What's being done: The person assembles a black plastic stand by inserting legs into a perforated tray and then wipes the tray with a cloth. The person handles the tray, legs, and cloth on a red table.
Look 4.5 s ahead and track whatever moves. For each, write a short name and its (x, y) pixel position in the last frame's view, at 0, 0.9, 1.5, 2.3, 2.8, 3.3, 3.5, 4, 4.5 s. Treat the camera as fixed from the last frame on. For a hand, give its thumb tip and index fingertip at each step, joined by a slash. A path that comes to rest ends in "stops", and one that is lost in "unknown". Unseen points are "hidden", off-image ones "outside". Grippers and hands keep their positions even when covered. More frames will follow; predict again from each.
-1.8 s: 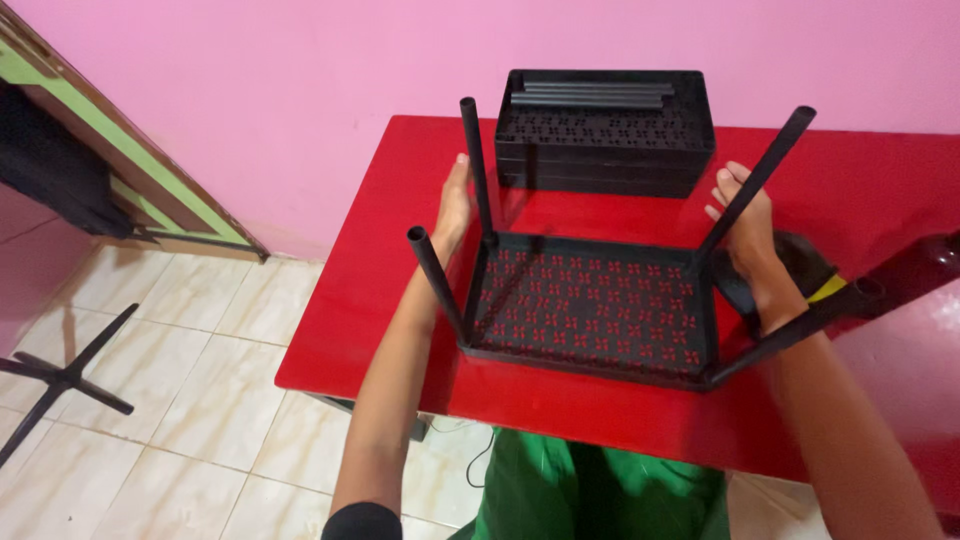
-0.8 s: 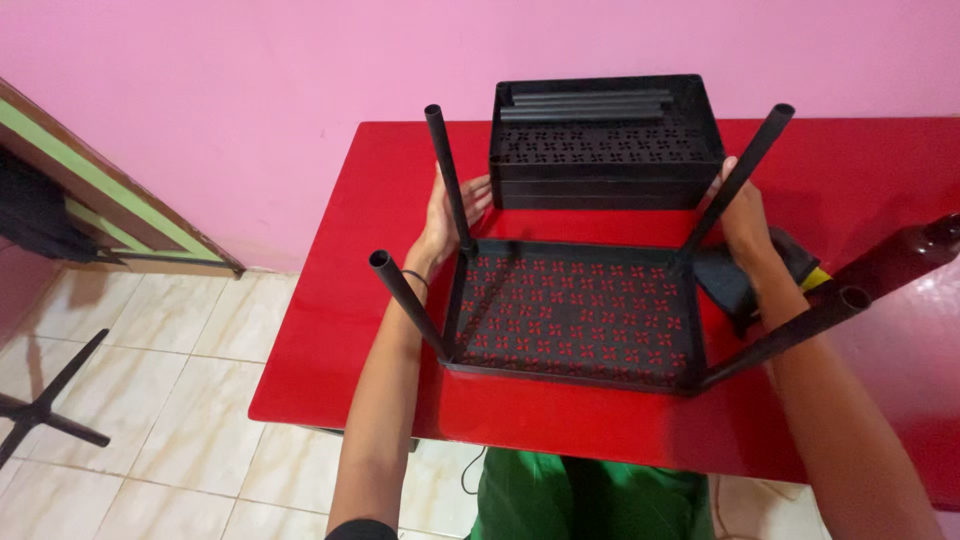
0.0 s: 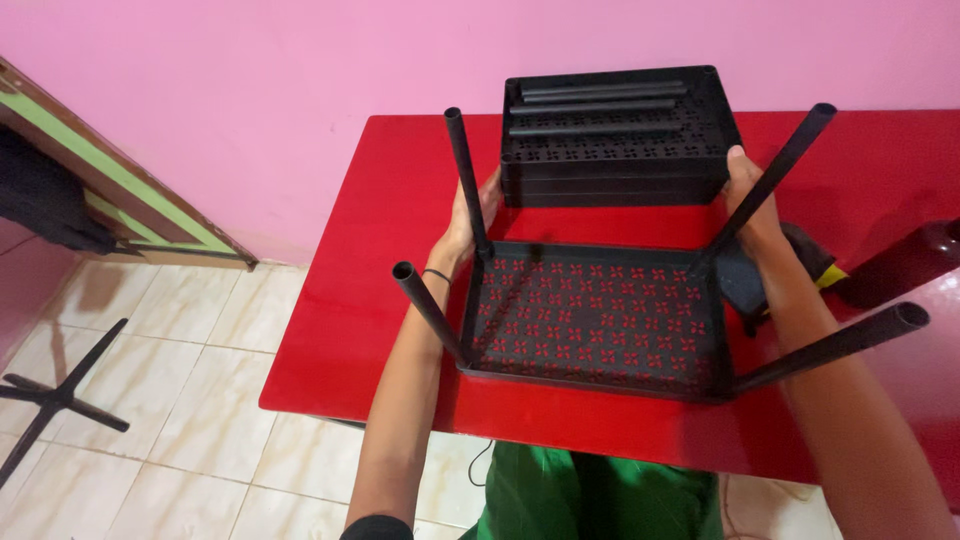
stack of black trays holding rods: (618, 135) (582, 138) (577, 140) (571, 141) (578, 136) (587, 135) (589, 140) (660, 95) (708, 128)
black perforated tray without legs: hidden hidden hidden (558, 204) (567, 203) (565, 203) (562, 210) (552, 158) (506, 176)
left hand: (465, 168)/(505, 161) (419, 167)/(472, 164) (420, 168)/(466, 163) (416, 159)/(466, 155) (413, 156)/(461, 151) (422, 154)/(467, 152) (427, 155)/(470, 153) (473, 175)/(471, 176) (436, 204)/(429, 200)
right hand: (737, 149)/(702, 155) (697, 158)/(681, 162) (690, 160)/(681, 165) (649, 197)/(666, 135) (654, 184)/(685, 157) (662, 187)/(692, 160) (668, 189)/(701, 164) (731, 170)/(771, 152) (771, 205)/(819, 190)

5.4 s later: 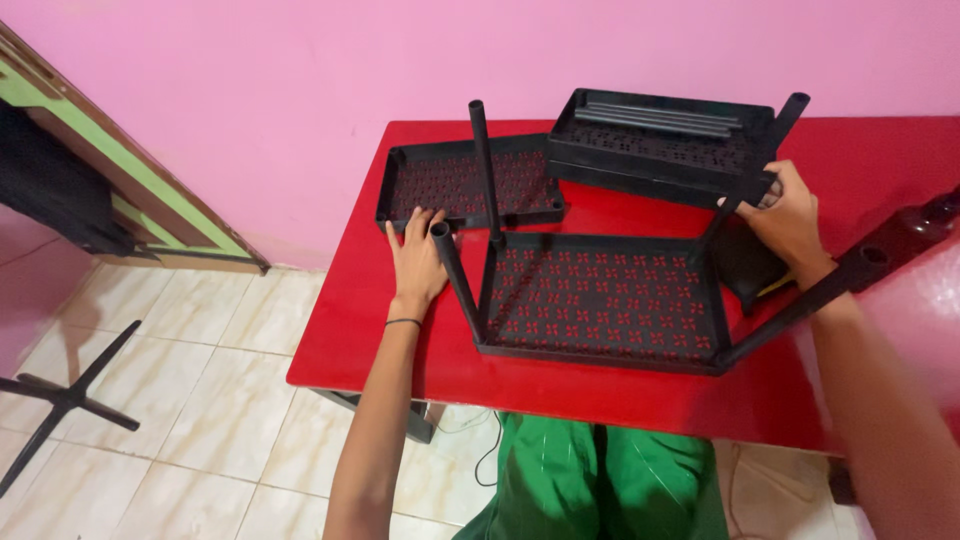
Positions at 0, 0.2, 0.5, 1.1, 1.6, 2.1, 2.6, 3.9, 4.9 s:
black perforated tray with four legs: (600, 300) (600, 300) (600, 300) (600, 300) (600, 300) (602, 317) (599, 293) (614, 249) (611, 257)
stack of black trays holding rods: (660, 147) (650, 143) (640, 143) (631, 138) stops
black perforated tray without legs: (470, 185) (457, 190) (449, 193) (438, 194) (419, 210) (402, 240) (389, 242) (388, 254) (388, 266)
left hand: (456, 237)/(439, 212) (460, 237)/(426, 227) (463, 238)/(414, 231) (464, 244)/(437, 228) (452, 248)/(430, 240) (447, 264)/(430, 261) (441, 265)/(423, 263) (436, 273)/(417, 272) (432, 285)/(411, 282)
right hand: (725, 197)/(756, 179) (716, 197)/(745, 175) (705, 194)/(736, 172) (693, 186)/(750, 125) (770, 223)/(759, 221) (744, 385)/(713, 351) (694, 356)/(715, 295) (690, 299)/(721, 251) (687, 303)/(721, 255)

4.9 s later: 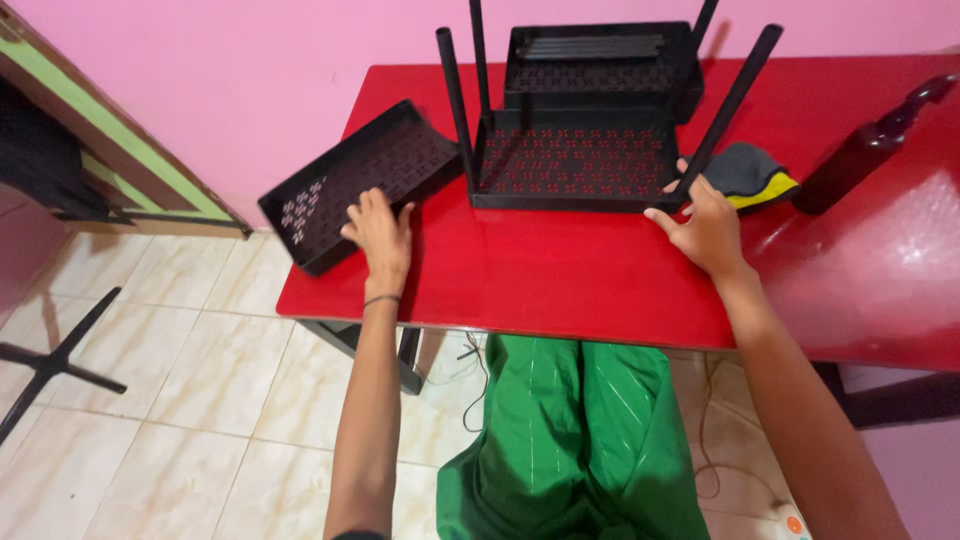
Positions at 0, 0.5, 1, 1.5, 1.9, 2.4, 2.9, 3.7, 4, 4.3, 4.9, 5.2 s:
black perforated tray with four legs: (576, 162) (581, 155) (570, 159) (489, 157) (435, 154) (443, 142) (443, 142) (443, 142) (443, 142) (435, 140) (423, 140) (403, 145)
black perforated tray without legs: (363, 185) (386, 227) (494, 287) (534, 305) (535, 303) (616, 281) (640, 252) stops
left hand: (408, 205)/(387, 201) (433, 288)/(407, 290) (517, 383)/(493, 376) (553, 393)/(532, 386) (555, 387)/(533, 376) (627, 367)/(605, 359) (652, 334)/(637, 321) (663, 331)/(638, 302) (578, 221)/(561, 219) (456, 178)/(449, 153) (443, 188)/(434, 181) (423, 190)/(414, 178)
right hand: (649, 212)/(681, 162) (651, 211)/(683, 166) (650, 211)/(669, 167) (574, 205)/(574, 176) (556, 171)/(542, 153) (713, 170)/(698, 165) (700, 201)/(695, 187) (709, 188)/(712, 177) stops

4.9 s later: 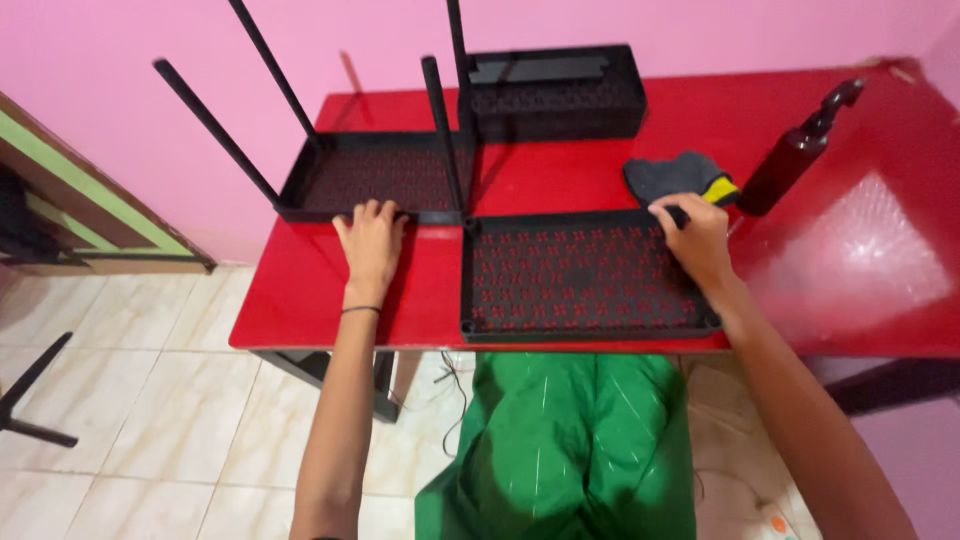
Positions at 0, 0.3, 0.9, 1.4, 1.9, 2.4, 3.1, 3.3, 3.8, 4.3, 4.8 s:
black perforated tray with four legs: (381, 175) (360, 182) (351, 183) stops
gray and yellow cloth: (679, 179) (679, 179) (679, 179) (679, 179) (673, 173) (653, 150) (660, 144) (660, 144) (669, 146) (663, 145) (694, 165)
dark brown spray bottle: (785, 166) (785, 166) (785, 166) (785, 166) (785, 166) (776, 178) (739, 231) (743, 235) (762, 188) (765, 138) (765, 138)
left hand: (403, 220)/(394, 215) (383, 224)/(373, 212) (529, 208)/(515, 185) (683, 147)/(670, 138) (651, 178)/(627, 161) (638, 137)/(643, 139) (638, 156)/(650, 130) (637, 159)/(648, 132) (648, 142)/(655, 128) (646, 136)/(656, 124) (668, 147)/(680, 138)
right hand: (657, 209)/(661, 206) (654, 206)/(658, 203) (701, 172)/(700, 172) (768, 183)/(790, 184) (744, 145)/(834, 135) (783, 124)/(811, 96) (730, 175)/(708, 175) (730, 179)/(707, 183) (775, 136)/(775, 118) (752, 120)/(846, 90) (769, 160)/(706, 148)

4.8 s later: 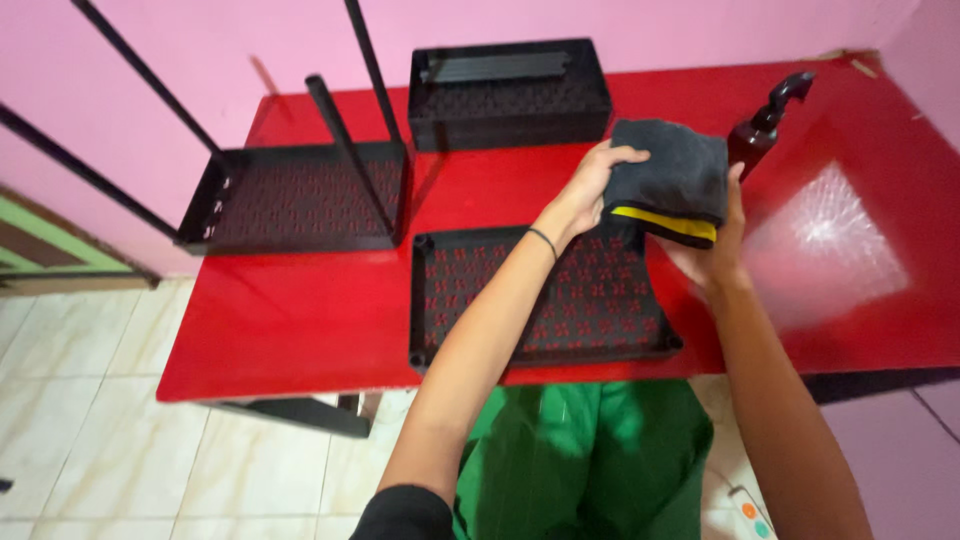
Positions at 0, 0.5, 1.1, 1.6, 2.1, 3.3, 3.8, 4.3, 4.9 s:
black perforated tray without legs: (540, 295) (540, 295) (525, 302) (541, 309) (511, 293) (519, 284) (549, 301) (497, 253) (496, 258)
gray and yellow cloth: (667, 180) (672, 202) (678, 201) (684, 201) (672, 211) (668, 208) (682, 206) (683, 197) (688, 201)
left hand: (638, 158)/(650, 147) (623, 225)/(595, 207) (633, 310)/(582, 246) (633, 364)/(620, 276) (644, 336)/(584, 269) (640, 348)/(605, 279) (612, 365)/(595, 367) (580, 281)/(556, 250) (575, 268)/(579, 256)
right hand: (746, 174)/(678, 160) (697, 195)/(677, 178) (708, 195)/(687, 173) (715, 196)/(693, 176) (700, 205)/(681, 182) (691, 201)/(674, 182) (695, 210)/(679, 188) (707, 191)/(690, 171) (710, 196)/(692, 174)

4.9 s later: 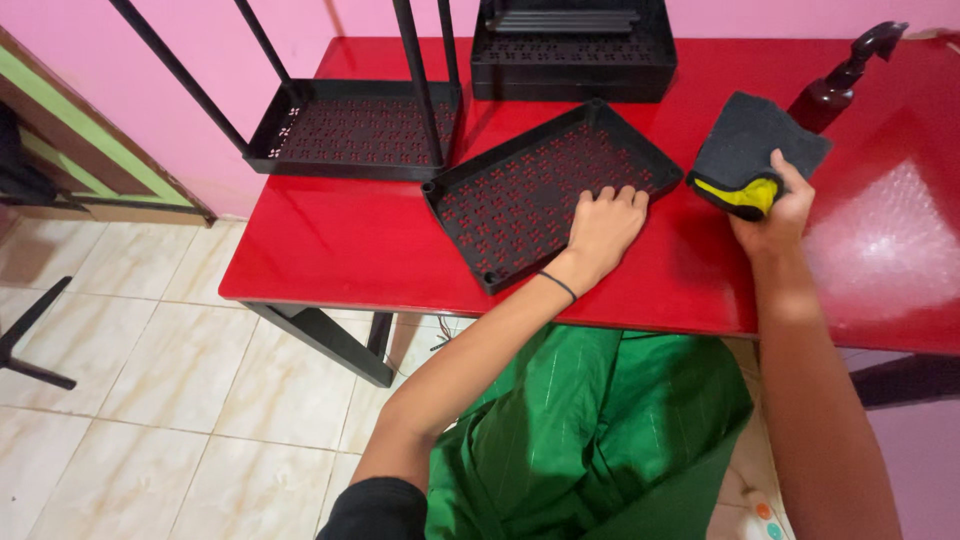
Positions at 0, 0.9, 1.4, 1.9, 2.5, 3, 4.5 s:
black perforated tray without legs: (550, 192) (624, 210) (633, 209) (613, 201) (610, 198) (598, 195) (596, 155)
gray and yellow cloth: (756, 153) (776, 149) (749, 159) (745, 159) (747, 159) (748, 160) (724, 156)
left hand: (625, 216)/(631, 204) (602, 278)/(622, 262) (561, 251)/(575, 239) (520, 229)/(542, 227) (716, 283)/(658, 250) (671, 306)/(633, 260) (533, 190)/(530, 185)
right hand: (780, 150)/(763, 128) (778, 151)/(748, 154) (750, 161)/(753, 142) (751, 160)/(753, 141) (753, 159)/(753, 139) (753, 158)/(752, 138) (686, 178)/(742, 129)

